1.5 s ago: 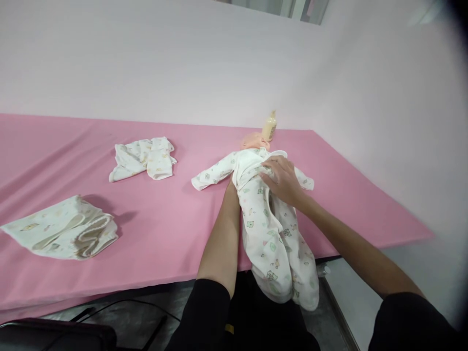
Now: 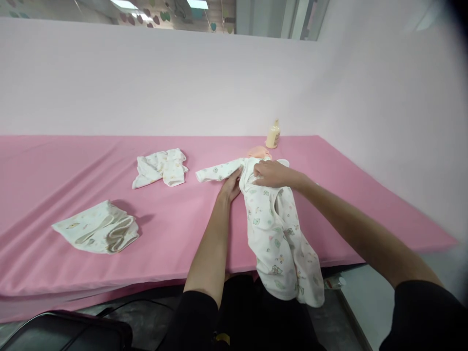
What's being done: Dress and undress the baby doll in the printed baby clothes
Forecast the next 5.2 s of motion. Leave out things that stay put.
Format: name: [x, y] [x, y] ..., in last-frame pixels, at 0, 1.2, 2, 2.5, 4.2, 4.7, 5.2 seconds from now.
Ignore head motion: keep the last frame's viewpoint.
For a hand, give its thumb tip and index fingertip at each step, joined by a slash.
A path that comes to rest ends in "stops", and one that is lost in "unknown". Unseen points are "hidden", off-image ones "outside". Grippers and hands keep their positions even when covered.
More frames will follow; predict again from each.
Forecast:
white printed baby pants: [278, 234] [276, 229] [278, 234] [270, 235] [271, 234] [267, 233] [264, 232]
white printed long-sleeved baby shirt: [250, 168] [250, 168] [271, 166] [269, 170] [264, 170] [261, 170] [259, 171]
left hand: [244, 167]/[247, 165] [244, 168]/[247, 174] [244, 159]/[244, 165] [239, 192]/[241, 196] [283, 189]/[280, 188] [280, 179]/[282, 177] unknown
right hand: [256, 181]/[258, 178] [256, 176]/[255, 173] [249, 177]/[247, 179] [249, 184]/[246, 185] [283, 167]/[277, 168] stops

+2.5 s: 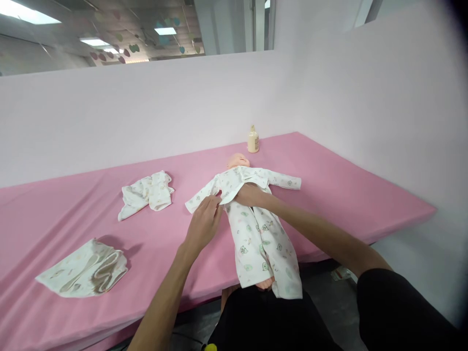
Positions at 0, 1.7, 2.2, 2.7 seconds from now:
left hand: [220, 206]/[222, 209] [265, 193]/[264, 192] [261, 184]/[264, 181] unknown
right hand: [232, 194]/[230, 196] [263, 171]/[259, 173] stops

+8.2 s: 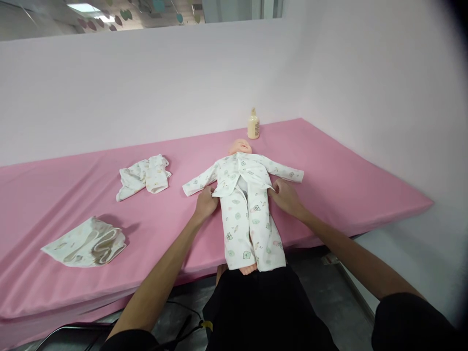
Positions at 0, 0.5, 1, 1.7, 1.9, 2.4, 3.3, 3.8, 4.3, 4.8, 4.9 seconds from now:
white printed long-sleeved baby shirt: [241, 172] [242, 174] [241, 173] [245, 181] stops
left hand: [218, 195]/[217, 195] [216, 199]/[216, 198] [230, 198]/[230, 203] [230, 161]/[232, 164] [233, 161]/[236, 166] [236, 163]/[239, 164] [236, 155]/[236, 161] [227, 152]/[225, 158] [224, 157]/[222, 162] [236, 162]/[236, 165] [237, 161]/[235, 166]
right hand: [270, 188]/[278, 192] [275, 186]/[281, 187] [251, 189]/[253, 196] [233, 155]/[236, 155] [238, 155]/[236, 152] [241, 156]/[238, 154] [240, 154]/[242, 158] [241, 153]/[244, 151] [243, 164]/[241, 164] [242, 159]/[247, 160] [243, 159]/[249, 159]

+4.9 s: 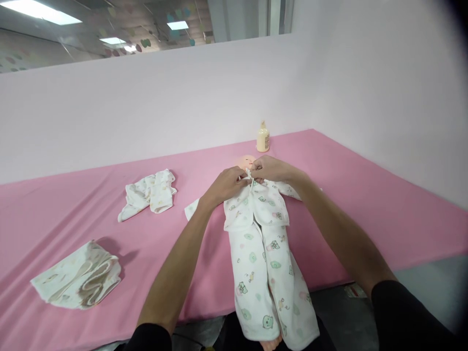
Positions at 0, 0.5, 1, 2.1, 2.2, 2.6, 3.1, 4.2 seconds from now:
white printed long-sleeved baby shirt: [254, 203] [255, 203] [253, 203] [252, 194] [252, 194] [253, 188] [251, 187] [234, 194]
left hand: [248, 181]/[246, 186] [247, 178]/[247, 184] [239, 180]/[233, 184] [254, 197]/[247, 196] [251, 197]/[245, 197] [216, 195]/[211, 200] [217, 184]/[211, 184] [206, 189]/[202, 195]
right hand: [256, 178]/[262, 180] [257, 180]/[262, 179] [252, 193]/[260, 186] [265, 181]/[270, 181] [267, 180]/[272, 179] [313, 174]/[315, 178] [297, 177]/[297, 177] [245, 160]/[257, 170]

